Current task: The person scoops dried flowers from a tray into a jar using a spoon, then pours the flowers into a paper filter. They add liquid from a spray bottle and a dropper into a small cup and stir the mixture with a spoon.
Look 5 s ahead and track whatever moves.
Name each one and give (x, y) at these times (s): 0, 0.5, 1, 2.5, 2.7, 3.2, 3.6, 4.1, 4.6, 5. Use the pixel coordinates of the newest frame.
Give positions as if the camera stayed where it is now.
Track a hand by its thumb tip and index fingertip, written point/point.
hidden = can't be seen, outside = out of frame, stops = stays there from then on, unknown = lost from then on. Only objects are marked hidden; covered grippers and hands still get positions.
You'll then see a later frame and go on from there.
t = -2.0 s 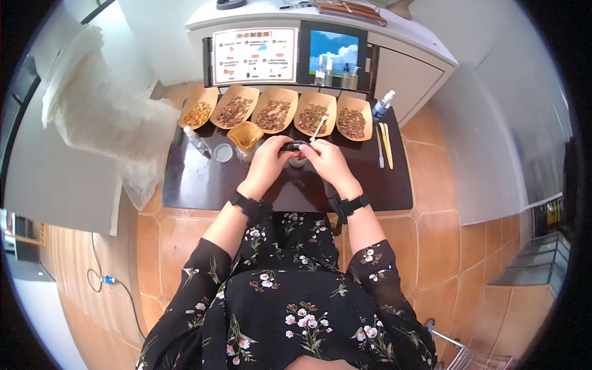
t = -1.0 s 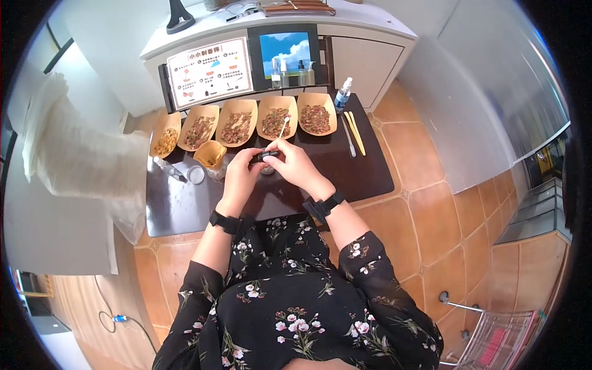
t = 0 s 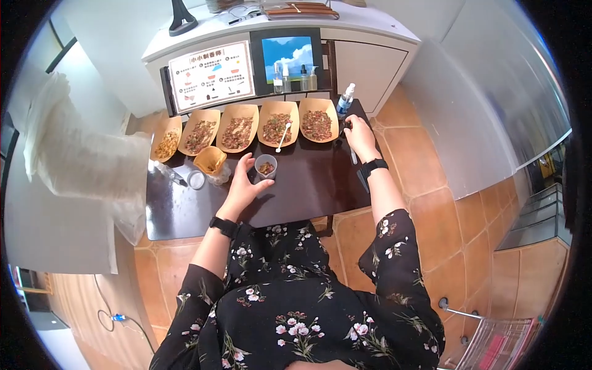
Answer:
clear plastic dropper pipette: (353, 154) (353, 154) (353, 154) (353, 154) (353, 154) (353, 154) (349, 140) (369, 113) (362, 108) hidden
left hand: (270, 181)/(248, 153) (270, 185)/(255, 155) (268, 184)/(258, 155) (232, 156)/(246, 158) (234, 157)/(246, 158) (240, 156)/(248, 160) stops
right hand: (346, 129)/(348, 121) (350, 121)/(353, 118) (327, 139)/(322, 148) (333, 140)/(328, 144) (331, 140)/(325, 142) (352, 142)/(358, 143) (351, 149)/(358, 150) (350, 125)/(351, 122) (343, 120)/(350, 119) (355, 117)/(356, 117)

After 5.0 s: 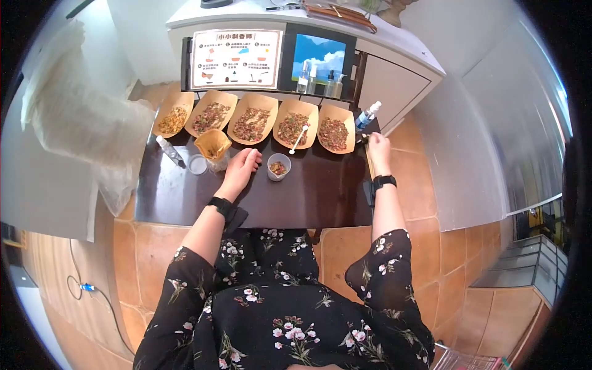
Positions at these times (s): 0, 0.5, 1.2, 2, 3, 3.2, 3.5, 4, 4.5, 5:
small dark bottle with black cap: (362, 139) (363, 159) (380, 173) (393, 185) (323, 140) (300, 136) (288, 139) (366, 132) (362, 135) hidden
clear plastic dropper pipette: hidden hidden (387, 144) (410, 173) (316, 110) (298, 105) (290, 110) (312, 111) (333, 112) (353, 114)
left hand: (255, 150)/(260, 156) (263, 158)/(263, 152) (261, 155)/(265, 156) (261, 155)/(265, 157) (283, 149)/(283, 137) (290, 145)/(289, 135) (286, 141)/(283, 136) (287, 140)/(284, 132) (260, 143)/(258, 146) (283, 182)/(271, 145)
right hand: (373, 135)/(373, 135) (376, 132)/(382, 118) (371, 157)/(375, 154) (400, 175)/(398, 174) (332, 116)/(331, 123) (308, 115)/(308, 116) (294, 138)/(293, 132) (359, 135)/(365, 129) (358, 137)/(366, 134) (357, 134)/(358, 124)

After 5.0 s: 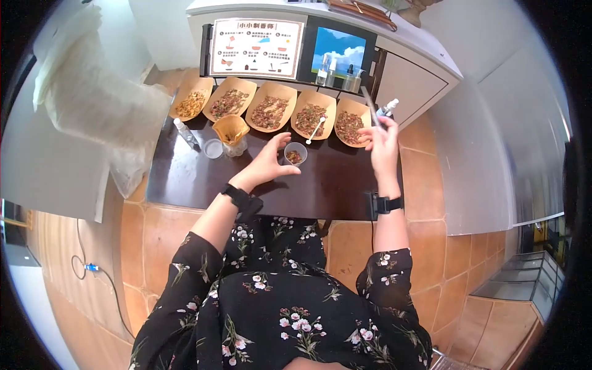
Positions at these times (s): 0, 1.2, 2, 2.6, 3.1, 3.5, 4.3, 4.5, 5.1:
small clear plastic cup of dried flowers: (295, 154) (285, 146) (283, 147) (283, 146) (284, 144) (284, 144) (286, 149) (284, 147) (273, 143)
clear plastic dropper pipette: (371, 109) (311, 141) (308, 141) (307, 142) (304, 140) (311, 148) (310, 153) (310, 151) (346, 138)
left hand: (298, 171)/(289, 134) (290, 161)/(284, 133) (287, 161)/(283, 133) (287, 160)/(282, 131) (288, 158)/(282, 130) (289, 160)/(283, 131) (289, 162)/(284, 135) (289, 161)/(281, 136) (280, 152)/(263, 128)
right hand: (374, 128)/(375, 119) (325, 130)/(323, 134) (325, 133)/(320, 139) (325, 133)/(320, 138) (326, 134)/(320, 139) (328, 136)/(323, 141) (333, 139)/(327, 145) (335, 140)/(329, 145) (365, 145)/(360, 145)

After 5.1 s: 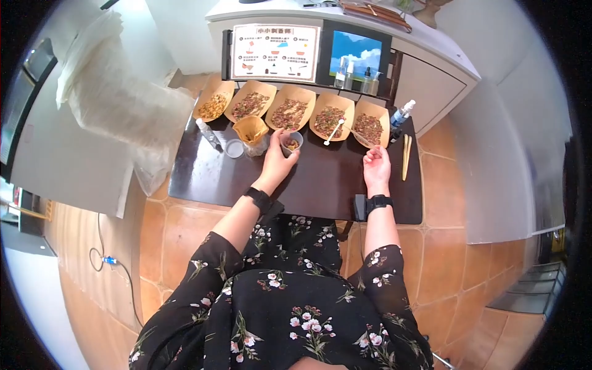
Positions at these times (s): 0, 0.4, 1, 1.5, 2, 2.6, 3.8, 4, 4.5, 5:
clear plastic dropper pipette: (364, 140) (361, 137) (363, 140) (366, 134) (331, 112) (330, 113) (356, 132) (357, 130) (354, 131) (355, 125)
small clear spray bottle: (210, 137) (210, 137) (208, 135) (258, 120) (321, 146) (315, 145) (286, 138) stops
white spray nozzle with tube: (201, 124) (201, 124) (202, 124) (263, 107) (333, 144) (327, 143) (351, 157) stops
left hand: (299, 152)/(282, 129) (279, 145)/(264, 122) (214, 131)/(200, 128) (271, 134)/(257, 122) (325, 154)/(323, 137) (317, 153)/(314, 138) (293, 144)/(282, 131) stops
right hand: (382, 146)/(378, 146) (382, 147)/(377, 146) (381, 147)/(376, 145) (380, 145)/(374, 138) (333, 142)/(338, 144) (329, 142)/(334, 140) (351, 161)/(355, 154) (350, 160)/(355, 151) (351, 162)/(356, 152) (358, 146)/(354, 139)

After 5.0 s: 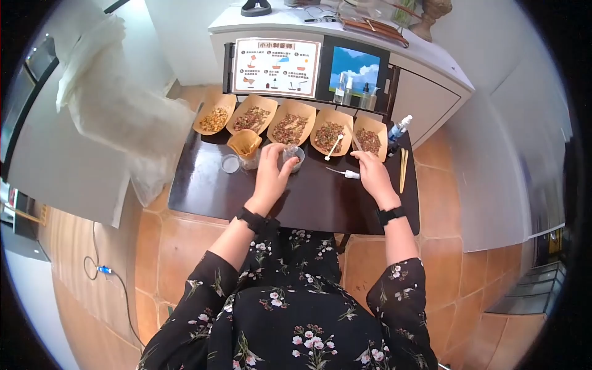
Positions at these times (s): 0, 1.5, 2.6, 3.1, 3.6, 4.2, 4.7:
clear plastic dropper pipette: (355, 141) (303, 152) (308, 145) (310, 153) (308, 154) (309, 148) (307, 148)
small clear spray bottle: (290, 153) (277, 151) (281, 153) (275, 155) (280, 154) stops
left hand: (295, 161)/(285, 147) (282, 158)/(274, 147) (285, 161)/(280, 145) (280, 163)/(271, 151) (282, 162)/(274, 150) (283, 161)/(277, 148) (286, 161)/(280, 146)
right hand: (359, 161)/(355, 155) (319, 151)/(317, 149) (323, 149)/(320, 141) (327, 153)/(324, 150) (324, 152)/(321, 149) (327, 146)/(324, 143) (325, 145)/(322, 140)

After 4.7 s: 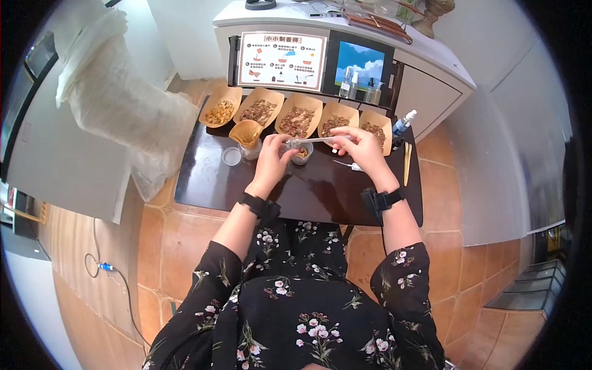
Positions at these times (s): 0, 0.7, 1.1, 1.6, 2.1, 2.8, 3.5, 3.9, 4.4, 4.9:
left hand: (295, 153)/(290, 138) (289, 152)/(281, 141) (292, 152)/(285, 141) (292, 152)/(284, 140) (296, 151)/(290, 136) (288, 154)/(280, 142) (288, 152)/(280, 140) (293, 151)/(286, 138) (288, 154)/(278, 143) (290, 155)/(282, 144)

